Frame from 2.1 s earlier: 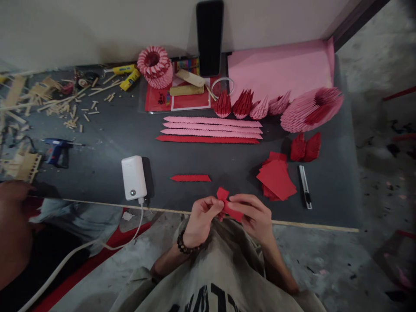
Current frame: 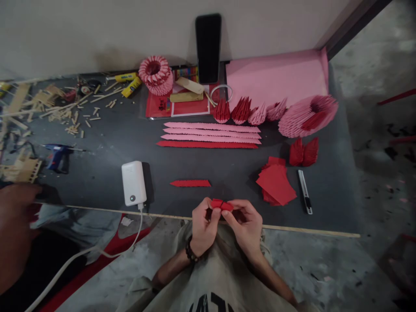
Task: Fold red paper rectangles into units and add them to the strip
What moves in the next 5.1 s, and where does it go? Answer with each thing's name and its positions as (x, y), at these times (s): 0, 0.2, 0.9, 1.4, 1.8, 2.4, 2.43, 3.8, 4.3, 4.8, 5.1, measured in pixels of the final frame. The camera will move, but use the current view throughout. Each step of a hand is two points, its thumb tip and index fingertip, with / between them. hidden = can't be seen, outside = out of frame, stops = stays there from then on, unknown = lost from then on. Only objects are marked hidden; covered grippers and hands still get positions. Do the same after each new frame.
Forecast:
red paper rectangle: (222, 205) (222, 205) (224, 214) (217, 206) (221, 209) (219, 207) (219, 207) (217, 209) (218, 207) stops
right hand: (224, 209)/(229, 203) (224, 209)/(229, 205) (229, 208)/(227, 212) (223, 218)/(222, 211) (229, 207)/(227, 211) (228, 211)/(227, 208) (228, 211)/(227, 207) (229, 214)/(226, 210) (230, 210)/(229, 213) (231, 211)/(229, 209) (230, 208)/(228, 207)

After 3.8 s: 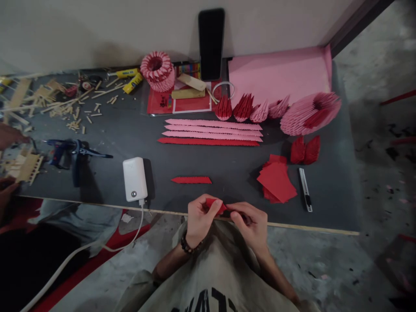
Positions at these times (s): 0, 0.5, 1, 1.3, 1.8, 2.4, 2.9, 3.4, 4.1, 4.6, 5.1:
red paper rectangle: (218, 205) (219, 203) (224, 204) (222, 203) (221, 203) (221, 205) (220, 206) (222, 206) (224, 210) (226, 211) (224, 204)
left hand: (223, 200)/(222, 205) (229, 206)/(226, 200) (228, 206)/(229, 208) (227, 207)/(229, 209) (226, 207)/(226, 210) (223, 205)/(227, 213) (229, 210)/(226, 211) (222, 203)/(225, 205) (225, 205)/(226, 207) (222, 205)/(225, 210) (223, 205)/(224, 204)
right hand: (230, 210)/(227, 207) (231, 206)/(230, 209) (232, 207)/(230, 205) (231, 204)/(229, 204) (231, 207)/(229, 205) (233, 219)/(224, 215) (229, 211)/(229, 214) (227, 212)/(227, 214) (231, 212)/(226, 209) (229, 216)/(226, 211) (231, 204)/(230, 204)

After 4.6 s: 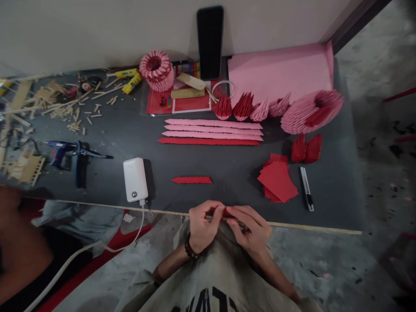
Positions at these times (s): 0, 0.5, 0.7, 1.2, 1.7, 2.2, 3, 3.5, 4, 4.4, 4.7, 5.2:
red paper rectangle: (226, 211) (224, 204) (225, 204) (227, 205) (227, 207) (224, 209) (226, 210) (228, 206) (230, 205) (226, 203) (224, 202) (223, 202)
left hand: (222, 205)/(225, 210) (223, 205)/(224, 204) (223, 206)/(224, 206) (220, 204)/(220, 202) (227, 210)/(225, 210) (223, 206)/(225, 210) (223, 209)/(221, 208) (228, 209)/(227, 205) (230, 212)/(228, 208) (226, 205)/(224, 205) (225, 203)/(222, 204) (220, 202)/(221, 205)
right hand: (229, 216)/(225, 211) (231, 204)/(230, 204) (229, 205)/(228, 202) (229, 205)/(228, 198) (232, 206)/(232, 207) (231, 213)/(225, 214) (231, 211)/(229, 208) (233, 207)/(229, 204) (231, 204)/(225, 200) (229, 204)/(227, 201) (227, 207)/(226, 200) (226, 205)/(223, 202)

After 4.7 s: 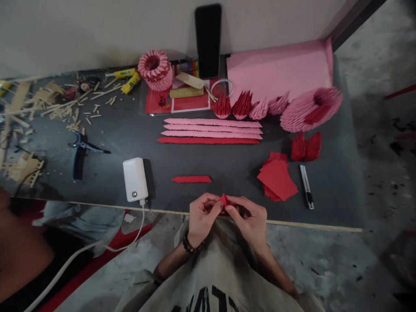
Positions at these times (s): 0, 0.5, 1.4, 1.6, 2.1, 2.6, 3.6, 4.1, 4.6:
left hand: (225, 201)/(222, 203) (220, 201)/(222, 204) (220, 204)/(220, 199) (220, 203)/(219, 200) (224, 206)/(216, 200) (222, 207)/(222, 208) (227, 213)/(226, 208) (225, 208)/(226, 208) (219, 207)/(222, 213)
right hand: (227, 205)/(226, 199) (226, 204)/(223, 201) (227, 203)/(228, 201) (227, 204)/(227, 202) (226, 204)/(224, 205) (225, 205)/(224, 206) (233, 214)/(225, 216) (231, 208)/(229, 207) (234, 208)/(224, 206)

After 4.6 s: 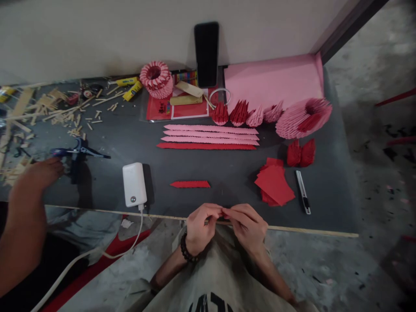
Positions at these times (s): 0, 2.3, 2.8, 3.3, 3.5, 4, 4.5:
red paper rectangle: (224, 212) (227, 225) (227, 225) (227, 227) (223, 220) (224, 216) hidden
right hand: (232, 213)/(223, 212) (229, 226)/(225, 223) (230, 226)/(226, 225) (230, 226)/(223, 225) (229, 224)/(221, 217) (227, 217)/(222, 214) (223, 210)/(220, 208)

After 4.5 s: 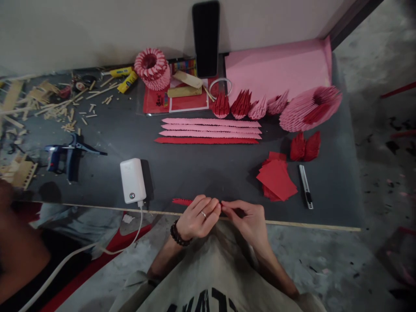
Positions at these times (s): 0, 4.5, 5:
short red strip of folded units: (194, 204) (202, 189) (202, 189)
right hand: (223, 207)/(221, 204) (276, 190)/(277, 183) (277, 190)/(278, 183)

